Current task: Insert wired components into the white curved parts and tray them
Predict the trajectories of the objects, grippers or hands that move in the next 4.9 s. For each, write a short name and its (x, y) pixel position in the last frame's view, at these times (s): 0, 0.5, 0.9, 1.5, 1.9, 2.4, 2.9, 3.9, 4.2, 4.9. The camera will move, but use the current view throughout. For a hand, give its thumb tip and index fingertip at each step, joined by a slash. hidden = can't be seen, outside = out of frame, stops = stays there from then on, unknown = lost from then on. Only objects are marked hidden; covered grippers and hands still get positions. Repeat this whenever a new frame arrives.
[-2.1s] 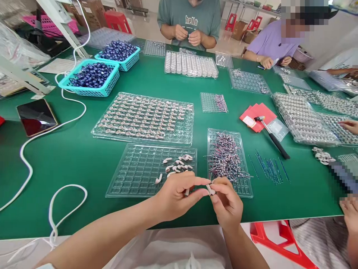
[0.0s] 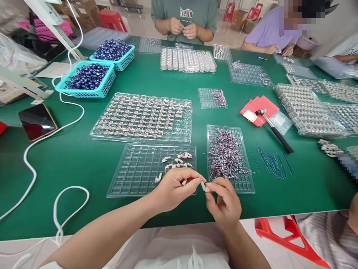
white curved plastic part: (205, 187) (238, 169) (251, 139) stops
white curved plastic part: (184, 182) (184, 174) (192, 175) (202, 176) (202, 173) (202, 173) (203, 174) (207, 178) stops
small component with thin wires: hidden hidden hidden (232, 177) (212, 181) stops
left hand: (200, 179)/(206, 186) (199, 174)/(202, 174) (190, 167)/(202, 165) (204, 179)/(205, 169) (204, 177)/(204, 171) (203, 177)/(204, 171) (204, 177)/(206, 172) (205, 180)/(206, 178) stops
right hand: (209, 192)/(208, 186) (240, 176)/(238, 170) (252, 142)/(250, 142) (235, 181)/(235, 168) (217, 186)/(216, 181) (220, 184)/(218, 179) (219, 184)/(217, 178) (216, 184)/(213, 180) (216, 183)/(212, 179) (213, 186)/(214, 180)

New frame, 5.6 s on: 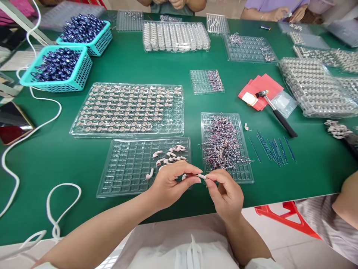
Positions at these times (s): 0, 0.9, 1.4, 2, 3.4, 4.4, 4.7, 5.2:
white curved plastic part: (201, 176) (201, 176) (202, 179) (202, 179) (201, 180) (202, 178) (174, 159) (162, 169)
small component with thin wires: (205, 179) (205, 179) (205, 180) (204, 179) (198, 178) (198, 177) hidden hidden
left hand: (199, 178)/(202, 175) (197, 177)/(201, 173) (199, 180)/(204, 177) (199, 179)/(204, 178) (201, 181)/(202, 173) (201, 183)/(202, 175) (173, 159)/(172, 158) (173, 172)/(171, 171)
right hand: (209, 181)/(206, 178) (208, 184)/(208, 179) (209, 184)/(206, 182) (209, 183)/(205, 180) (208, 184)/(206, 181) (210, 183)/(208, 178) (216, 182)/(214, 177) (229, 172)/(226, 169)

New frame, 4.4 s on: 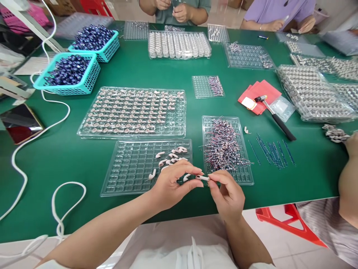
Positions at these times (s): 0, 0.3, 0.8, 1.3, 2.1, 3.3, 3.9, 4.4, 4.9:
white curved plastic part: (204, 178) (177, 159) (165, 169) hidden hidden hidden hidden hidden hidden
small component with thin wires: hidden hidden hidden (219, 170) (204, 172) (199, 178) (203, 187) (206, 185) (203, 183)
left hand: (203, 182)/(204, 175) (176, 159)/(175, 158) (176, 172)/(174, 171) (194, 174)/(196, 172) (202, 177)/(204, 175) (201, 178)/(198, 181) (203, 187)/(199, 187) (175, 139)/(176, 144) (162, 121)/(159, 125)
right hand: (211, 183)/(210, 177) (218, 182)/(216, 177) (230, 173)/(227, 170) (222, 170)/(219, 171) (211, 180)/(205, 174) (205, 182)/(201, 181) (210, 187)/(207, 189) (215, 187)/(212, 187) (212, 185)/(209, 186)

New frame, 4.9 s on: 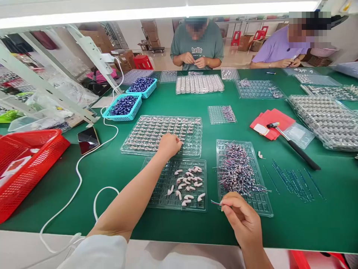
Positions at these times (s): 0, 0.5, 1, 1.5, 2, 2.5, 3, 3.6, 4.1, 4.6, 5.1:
small component with thin wires: (217, 203) (222, 201) (225, 195) (223, 197) (223, 192) (224, 192) (224, 192) (222, 192) (220, 193) (220, 196) (222, 195)
white curved plastic part: hidden (206, 176) (215, 188) (212, 186) (213, 187) (214, 188) (215, 188) (217, 191) (217, 191) (218, 194) (218, 194)
left hand: (181, 142)/(179, 145) (206, 173)/(204, 172) (215, 188)/(214, 182) (214, 184)/(215, 182) (215, 186)/(214, 184) (215, 186)/(213, 184) (215, 187)/(213, 185) (215, 192)/(217, 190) (214, 192)/(217, 189) (216, 194)/(219, 194) (216, 195)/(218, 192)
right hand: (225, 207)/(222, 206) (228, 203)/(227, 198) (231, 201)/(230, 197) (227, 202)/(225, 199) (229, 199)/(227, 197) (229, 199)/(229, 195) (228, 199)/(228, 195) (224, 198)/(222, 193) (223, 198)/(219, 192) (221, 202)/(220, 198) (224, 202)/(222, 197)

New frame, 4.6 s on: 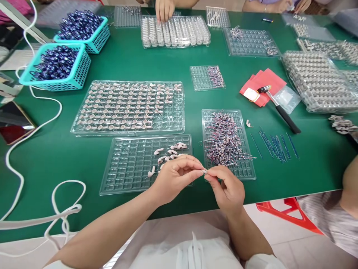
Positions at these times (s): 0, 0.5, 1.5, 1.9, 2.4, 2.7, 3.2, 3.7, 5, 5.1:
white curved plastic part: (205, 171) (205, 171) (205, 174) (205, 175) (206, 171) (206, 171) (205, 173) (206, 175) (207, 180) (206, 180)
left hand: (203, 172)/(205, 172) (202, 173)/(205, 169) (203, 175)/(208, 176) (204, 177)/(207, 174) (202, 178)/(207, 169) (203, 178)/(207, 169) (204, 179)/(205, 170) (203, 177)/(206, 174) (206, 184)/(211, 182) (206, 184)/(211, 182)
right hand: (208, 177)/(207, 175) (211, 177)/(209, 174) (211, 178)/(208, 174) (211, 178)/(209, 176) (214, 174)/(213, 177) (213, 175)/(212, 178) (211, 175)/(211, 177) (210, 180)/(209, 177) (210, 183)/(208, 181) (210, 183)/(207, 182)

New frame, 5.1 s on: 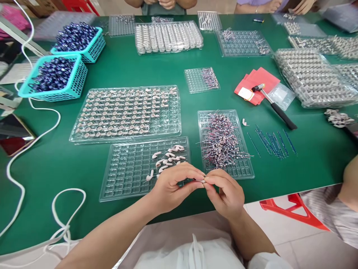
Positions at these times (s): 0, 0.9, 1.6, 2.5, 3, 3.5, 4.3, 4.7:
white curved plastic part: (203, 181) (201, 176) (176, 157) hidden hidden hidden hidden hidden
white curved plastic part: hidden hidden hidden hidden hidden (158, 99) (199, 168) (195, 167)
left hand: (202, 184)/(208, 182) (198, 182)/(204, 172) (173, 157)/(175, 156) (170, 151)/(168, 149) (166, 105)/(162, 108) (164, 102)/(163, 104) (199, 167)/(197, 164) (198, 168)/(199, 161)
right hand: (208, 184)/(204, 182) (207, 181)/(204, 179) (217, 181)/(216, 175) (218, 177)/(215, 174) (218, 177)/(213, 174) (239, 174)/(236, 169) (219, 164)/(218, 167) (225, 167)/(223, 168)

